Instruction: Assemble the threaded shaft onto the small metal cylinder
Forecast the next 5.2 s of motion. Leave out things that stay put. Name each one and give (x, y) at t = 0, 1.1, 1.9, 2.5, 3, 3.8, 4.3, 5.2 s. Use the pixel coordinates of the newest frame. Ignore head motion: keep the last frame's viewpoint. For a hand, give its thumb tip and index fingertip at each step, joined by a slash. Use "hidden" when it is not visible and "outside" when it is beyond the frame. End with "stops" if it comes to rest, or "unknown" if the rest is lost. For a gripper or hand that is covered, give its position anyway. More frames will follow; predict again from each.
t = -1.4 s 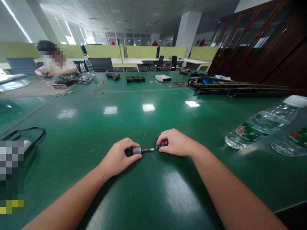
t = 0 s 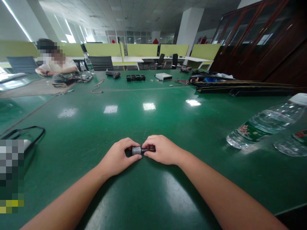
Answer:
small silver metal cylinder with rod: (136, 151) (136, 151) (136, 151) (136, 151) (136, 151) (136, 149) (136, 143) (133, 139)
black spiral threaded shaft: (149, 149) (150, 150) (153, 149) (157, 148) (160, 147) (149, 148) (148, 142) (145, 138)
left hand: (140, 156)/(141, 150) (141, 156)/(141, 149) (140, 156)/(141, 149) (140, 156)/(141, 149) (140, 155)/(141, 149) (141, 154)/(140, 149) (140, 147)/(141, 143) (137, 143)/(136, 138)
right hand: (146, 154)/(143, 151) (150, 153)/(144, 152) (151, 154)/(148, 152) (155, 152)/(151, 151) (160, 149)/(156, 148) (150, 154)/(145, 149) (147, 146)/(143, 142) (142, 142)/(139, 139)

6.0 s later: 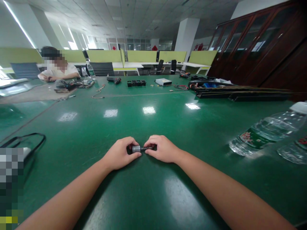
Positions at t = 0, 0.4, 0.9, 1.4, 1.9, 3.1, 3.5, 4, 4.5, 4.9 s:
black spiral threaded shaft: (149, 148) (155, 147) (159, 144) (150, 148) (150, 148) (152, 148) (156, 147) (160, 142) (159, 145) (159, 145)
right hand: (147, 152)/(144, 149) (151, 151)/(149, 150) (156, 148)/(154, 147) (149, 152)/(144, 145) (148, 153)/(144, 148) (149, 152)/(146, 150) (151, 151)/(149, 150) (158, 145)/(157, 145) (157, 148)/(154, 148) (157, 148)/(154, 148)

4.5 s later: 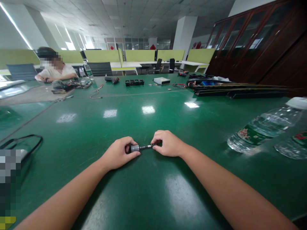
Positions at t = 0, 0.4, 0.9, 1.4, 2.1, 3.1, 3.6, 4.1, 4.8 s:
black spiral threaded shaft: (156, 143) (156, 144) (148, 147) (148, 147) (148, 148) (150, 147) (154, 146) (156, 144) (147, 147)
right hand: (154, 147)/(152, 147) (154, 147)/(152, 147) (149, 150)/(142, 143) (146, 151)/(143, 147) (145, 153)/(141, 149) (150, 150)/(146, 149) (151, 150)/(148, 148) (155, 148)/(152, 146) (148, 151)/(142, 143)

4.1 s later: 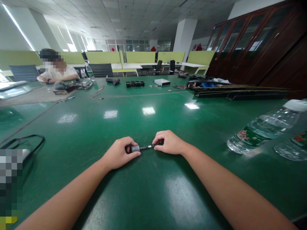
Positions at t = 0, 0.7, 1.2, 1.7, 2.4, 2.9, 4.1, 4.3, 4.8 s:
black spiral threaded shaft: (157, 144) (149, 147) (149, 146) (150, 146) (151, 147) (153, 146) (157, 144) (156, 144) (150, 146)
right hand: (156, 148)/(153, 146) (150, 151)/(144, 143) (147, 151)/(144, 148) (146, 151)/(144, 148) (149, 150)/(146, 148) (149, 151)/(147, 148) (153, 148)/(152, 146) (151, 148)/(149, 147) (150, 151)/(144, 145)

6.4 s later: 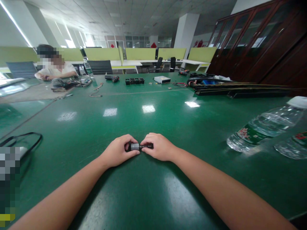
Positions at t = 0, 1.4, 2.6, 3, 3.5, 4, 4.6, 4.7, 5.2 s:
black spiral threaded shaft: (146, 146) (152, 145) (155, 142) (148, 145) (147, 145) (146, 145) (147, 146) stops
right hand: (143, 149)/(141, 148) (149, 149)/(147, 148) (151, 146)/(149, 145) (147, 149)/(141, 142) (147, 150)/(141, 144) (143, 150)/(140, 147) (143, 150)/(141, 148) stops

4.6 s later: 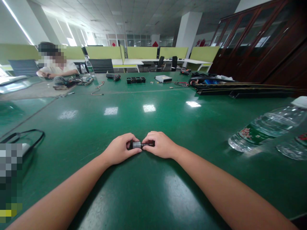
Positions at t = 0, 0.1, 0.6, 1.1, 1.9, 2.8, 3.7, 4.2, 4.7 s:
black spiral threaded shaft: (148, 144) (148, 144) (150, 144) (151, 144) (155, 143) (156, 141) (148, 144) stops
right hand: (144, 148)/(143, 146) (144, 148)/(143, 146) (146, 148)/(144, 147) (148, 148)/(146, 147) (151, 147)/(150, 145) (153, 144)/(151, 143) (147, 148)/(143, 143) (144, 148)/(142, 144) (144, 148)/(141, 145)

